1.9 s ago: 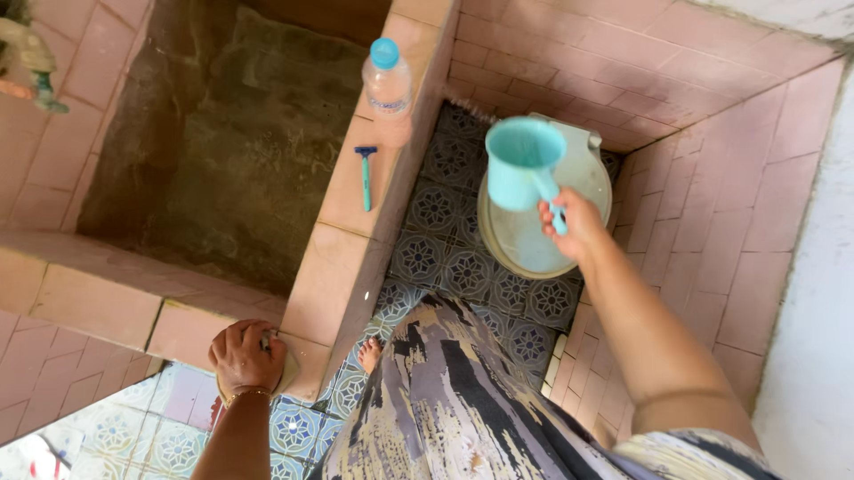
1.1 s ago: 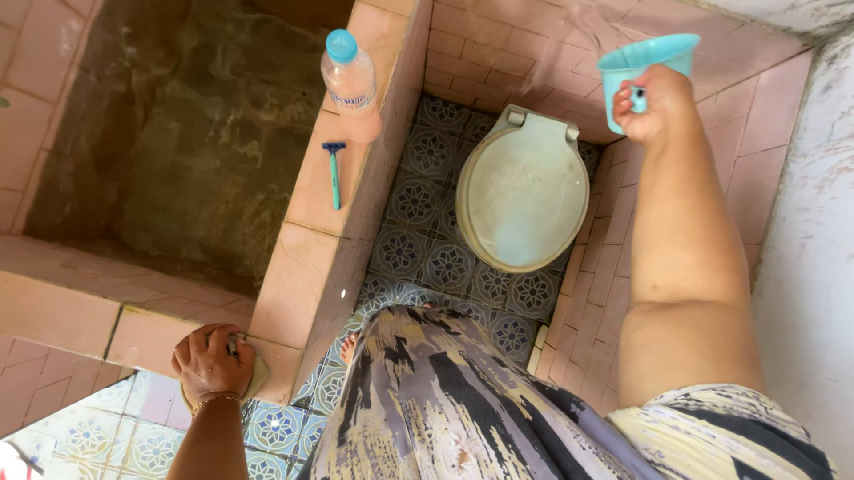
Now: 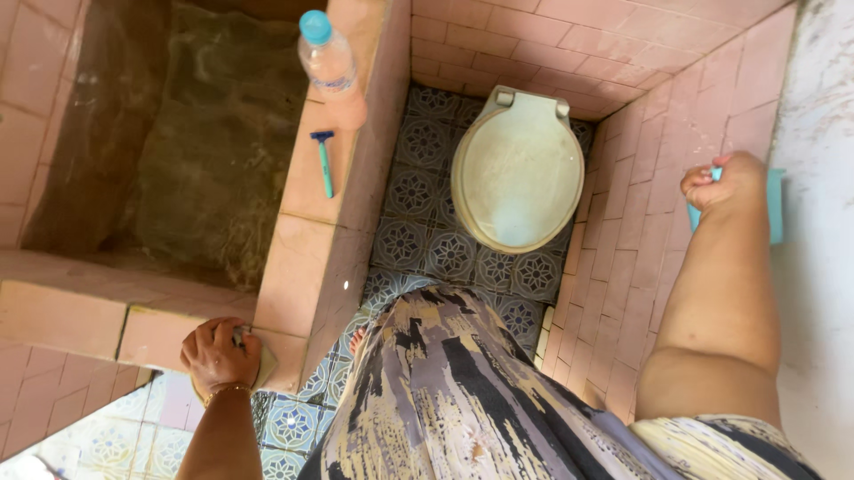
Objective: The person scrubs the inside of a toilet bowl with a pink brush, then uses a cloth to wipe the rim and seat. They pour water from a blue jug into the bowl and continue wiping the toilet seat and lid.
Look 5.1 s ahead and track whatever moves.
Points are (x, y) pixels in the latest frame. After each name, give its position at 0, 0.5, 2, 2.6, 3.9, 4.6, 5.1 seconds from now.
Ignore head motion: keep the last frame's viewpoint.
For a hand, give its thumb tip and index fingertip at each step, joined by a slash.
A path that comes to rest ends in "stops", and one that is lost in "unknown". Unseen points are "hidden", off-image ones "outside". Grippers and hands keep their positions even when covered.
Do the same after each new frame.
turquoise plastic water dipper: (737, 207) (529, 172) (278, 300) stops
blue-capped plastic bottle of pink liquid: (330, 69) (330, 69) (429, 111) (456, 195) (458, 237) (453, 294) (448, 336)
left hand: (244, 336)/(241, 325) (244, 336)/(239, 325) (254, 337)/(239, 321) (256, 337)/(237, 319) (253, 334)/(238, 319) (265, 317)/(246, 306) (291, 358)/(270, 337)
right hand: (715, 163)/(712, 165) (525, 267)/(517, 258) (422, 138)/(428, 119) (446, 186)/(450, 197) (454, 242)/(448, 247) (445, 295)/(448, 295) (434, 342)/(456, 330)

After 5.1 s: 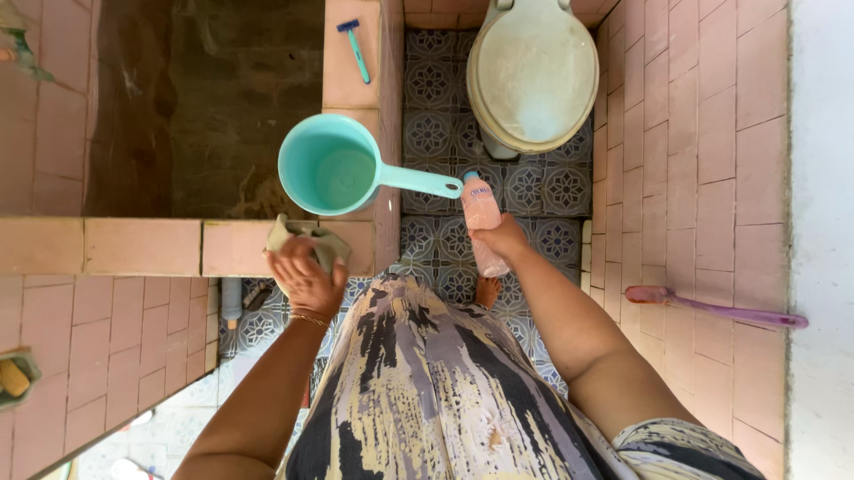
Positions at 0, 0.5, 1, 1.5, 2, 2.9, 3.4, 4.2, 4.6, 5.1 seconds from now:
blue-capped plastic bottle of pink liquid: (483, 224) (478, 234) (484, 208) (487, 194) (530, 232) (538, 237) (582, 224) (718, 109) (711, 119) (675, 195)
left hand: (338, 256)/(314, 236) (455, 251)/(452, 246) (485, 210)/(488, 221) (488, 203)/(495, 213) (519, 260)/(508, 222) (512, 256)/(512, 214) (581, 234)/(566, 221) (477, 211)/(465, 213) stops
right hand: (471, 234)/(490, 223) (472, 235)/(496, 229) (480, 225)/(492, 208) (483, 223)/(502, 199) (545, 251)/(565, 198) (559, 254)/(593, 229) (585, 241)/(574, 226) (707, 104)/(724, 111) (704, 111)/(714, 122) (671, 202)/(674, 198)

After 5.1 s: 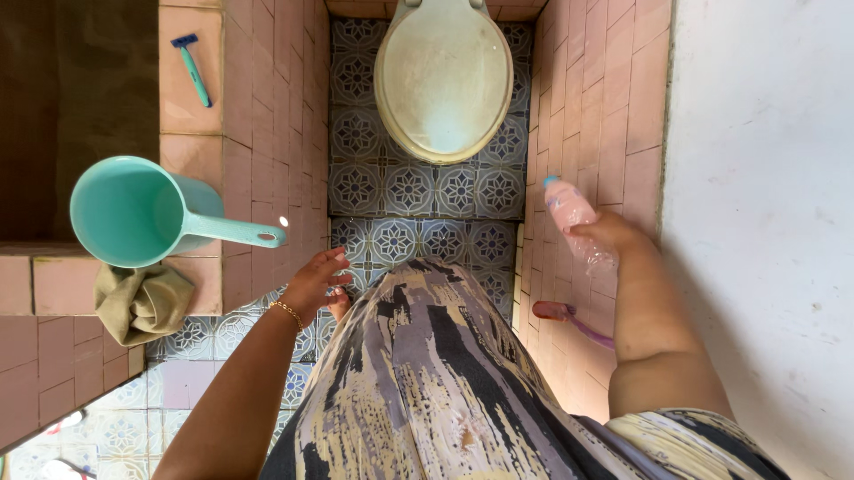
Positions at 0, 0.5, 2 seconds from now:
blue-capped plastic bottle of pink liquid: (576, 224) (576, 223) (357, 330)
left hand: (341, 258)/(343, 252) (340, 262)/(344, 257) (247, 344)/(264, 325)
right hand: (569, 233)/(578, 225) (572, 241)/(582, 221) (353, 355)/(371, 328)

